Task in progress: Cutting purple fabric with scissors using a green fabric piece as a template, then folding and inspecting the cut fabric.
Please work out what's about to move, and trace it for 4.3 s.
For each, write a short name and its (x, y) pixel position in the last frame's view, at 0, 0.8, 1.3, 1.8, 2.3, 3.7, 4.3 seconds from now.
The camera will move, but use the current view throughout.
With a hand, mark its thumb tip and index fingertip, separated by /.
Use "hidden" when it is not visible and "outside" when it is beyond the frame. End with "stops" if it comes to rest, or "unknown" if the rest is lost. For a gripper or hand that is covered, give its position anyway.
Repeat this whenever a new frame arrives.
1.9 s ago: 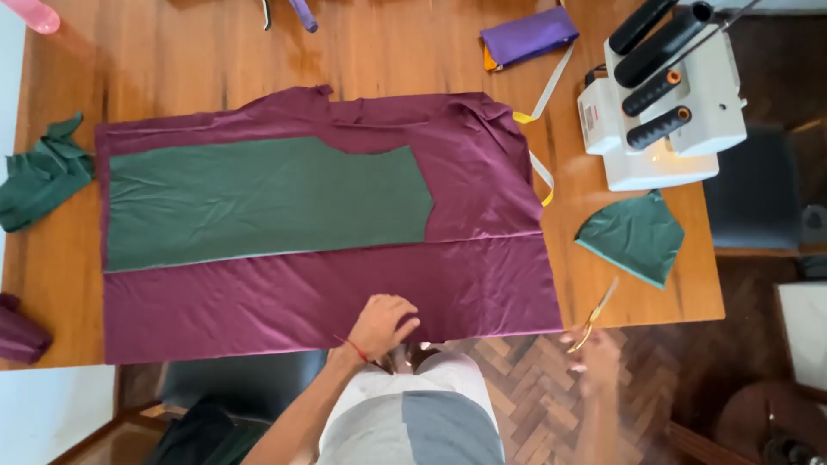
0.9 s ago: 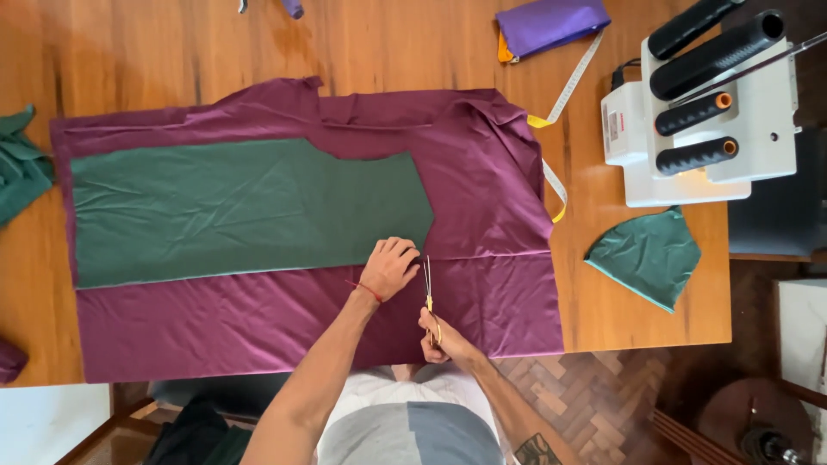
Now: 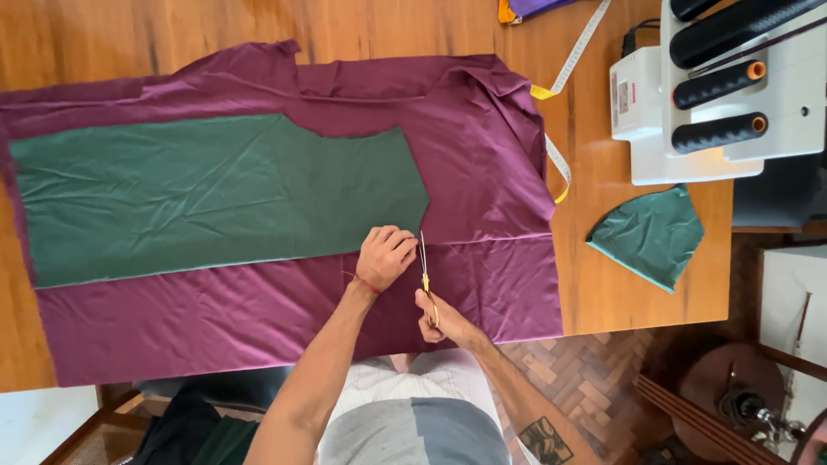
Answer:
gold-handled scissors: (425, 280) (422, 271) (420, 270) (418, 266) (415, 262) (417, 242) (416, 243)
right hand: (421, 292)/(409, 306) (416, 286)/(405, 297) (412, 280)/(405, 296) (410, 276)/(401, 290) (405, 270)/(398, 284) (408, 243)/(400, 262) (410, 245)/(400, 266)

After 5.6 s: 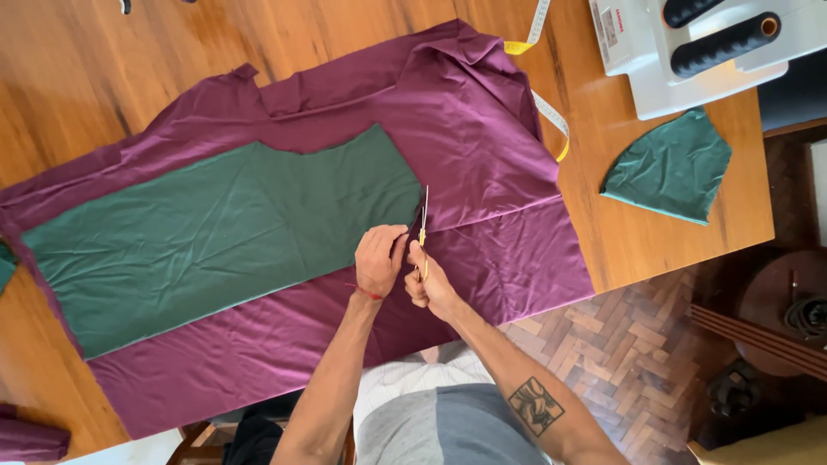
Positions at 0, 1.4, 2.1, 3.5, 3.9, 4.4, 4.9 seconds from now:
gold-handled scissors: (423, 235) (423, 227) (436, 223) (442, 210) (437, 204) (430, 196) (438, 201)
left hand: (406, 235)/(406, 230) (406, 239)/(410, 234) (411, 223)/(411, 204) (416, 220)/(415, 185) (415, 219)/(415, 186) (415, 220)/(415, 186) (436, 243)/(431, 210)
right hand: (416, 240)/(406, 263) (409, 231)/(407, 249) (434, 229)/(428, 254) (440, 226)/(450, 238) (435, 220)/(448, 232) (429, 211)/(444, 223) (438, 213)/(450, 228)

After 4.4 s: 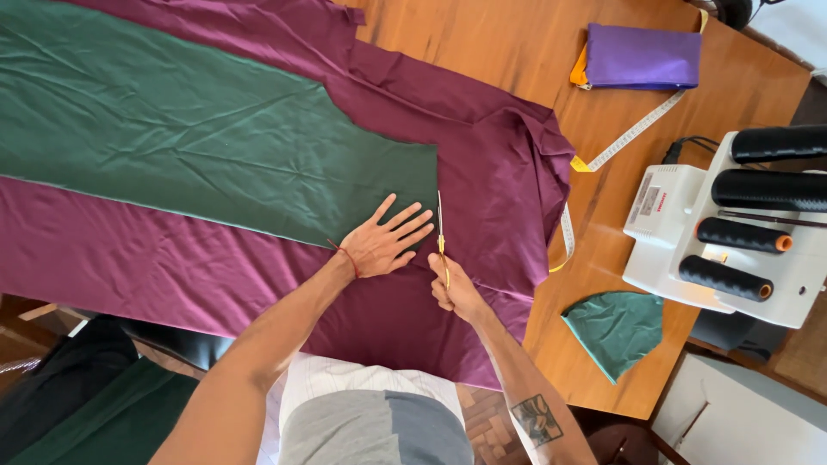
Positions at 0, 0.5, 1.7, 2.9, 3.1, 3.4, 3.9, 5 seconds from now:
gold-handled scissors: (441, 242) (444, 250) (440, 241) (441, 214) (442, 213) (442, 205) (444, 190) (446, 175)
left hand: (415, 253)/(435, 226) (420, 284)/(435, 255) (430, 295)/(439, 265) (428, 294)/(440, 263) stops
right hand: (432, 253)/(436, 271) (438, 260)/(438, 278) (431, 252)/(424, 267) (431, 224)/(432, 243) (434, 221)/(434, 240) (433, 216)/(433, 233) (434, 200)/(437, 220) (436, 185)/(442, 205)

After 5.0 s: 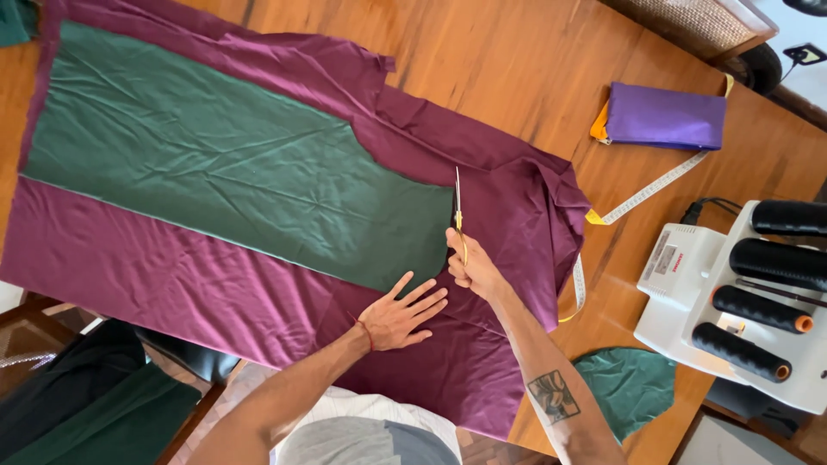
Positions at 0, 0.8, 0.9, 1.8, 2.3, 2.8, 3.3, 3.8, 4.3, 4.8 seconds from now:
gold-handled scissors: (459, 218) (461, 223) (461, 217) (476, 219) (492, 202) (488, 185) (488, 182) (484, 181) (479, 182) (477, 184)
left hand: (432, 331)/(450, 301) (432, 336)/(450, 305) (432, 335)/(450, 304) (429, 334)/(447, 302) (451, 254)/(440, 213) (461, 226)/(446, 188) (458, 226)/(451, 190) stops
right hand: (448, 227)/(452, 247) (454, 227)/(457, 253) (452, 222)/(458, 248) (474, 230)/(478, 255) (498, 222)/(512, 228) (500, 201)/(518, 199) (503, 199)/(520, 193) (497, 199)/(512, 194) (493, 199)/(506, 198) (491, 201)/(501, 205)

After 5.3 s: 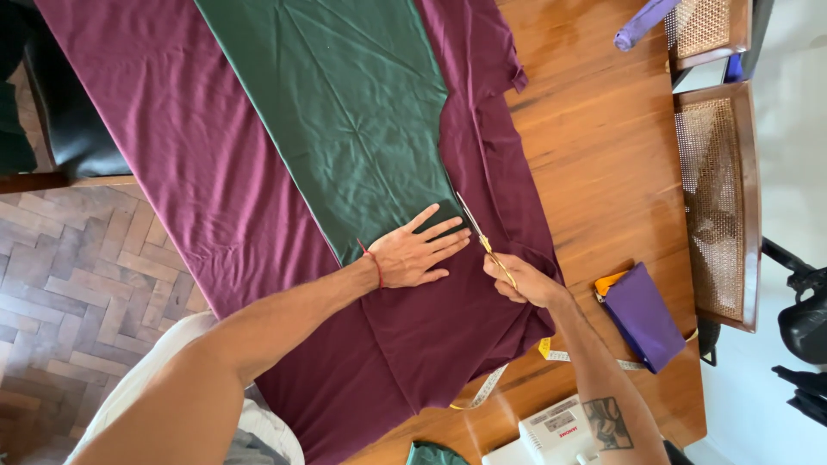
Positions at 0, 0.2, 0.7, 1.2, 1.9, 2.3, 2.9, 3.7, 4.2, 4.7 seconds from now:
gold-handled scissors: (485, 242) (483, 239) (474, 230) (469, 221) (463, 213) (461, 212) (463, 216) (458, 202) (451, 192) (446, 184)
left hand: (451, 272)/(472, 240) (451, 273)/(472, 241) (451, 271)/(471, 241) (451, 273)/(470, 243) (451, 273)/(469, 244) (450, 272)/(468, 244) (437, 271)/(455, 234) (436, 271)/(454, 235) (437, 270)/(453, 236) (438, 270)/(447, 242)
right hand: (483, 263)/(492, 275) (477, 261)/(489, 274) (472, 247)/(480, 265) (462, 237)/(468, 253) (454, 225)/(456, 244) (455, 222)/(458, 243) (460, 231)/(458, 248) (452, 217)/(457, 236) (445, 206)/(444, 225) (440, 195)/(438, 218)

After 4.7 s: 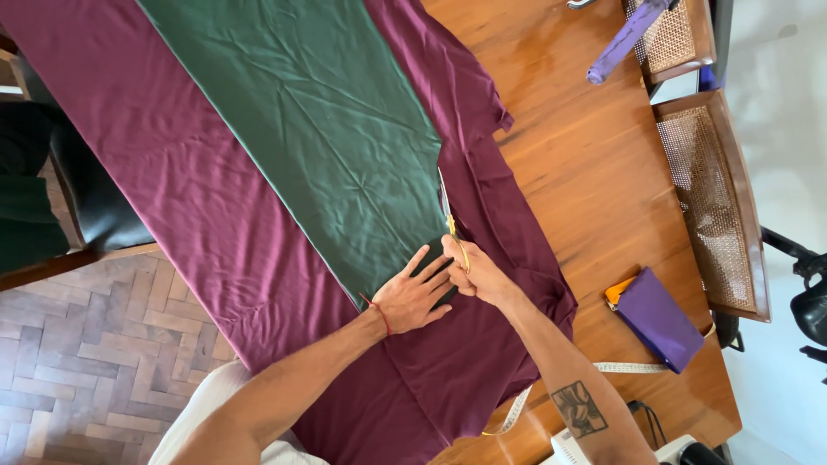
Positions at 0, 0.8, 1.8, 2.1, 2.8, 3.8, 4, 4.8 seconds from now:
gold-handled scissors: (451, 223) (441, 201) (434, 179) (435, 173) (456, 173) (466, 169) (464, 164) (453, 149)
left hand: (455, 306)/(459, 277) (453, 307)/(459, 274) (450, 306)/(452, 279) (450, 305)/(456, 278) (452, 304)/(465, 269) (425, 194)/(422, 138) stops
right hand: (447, 235)/(447, 256) (438, 207)/(438, 235) (431, 182)/(424, 214) (431, 173)/(423, 205) (456, 177)/(464, 207) (467, 188)/(479, 203) (468, 182)/(473, 199) (455, 167)/(461, 184)

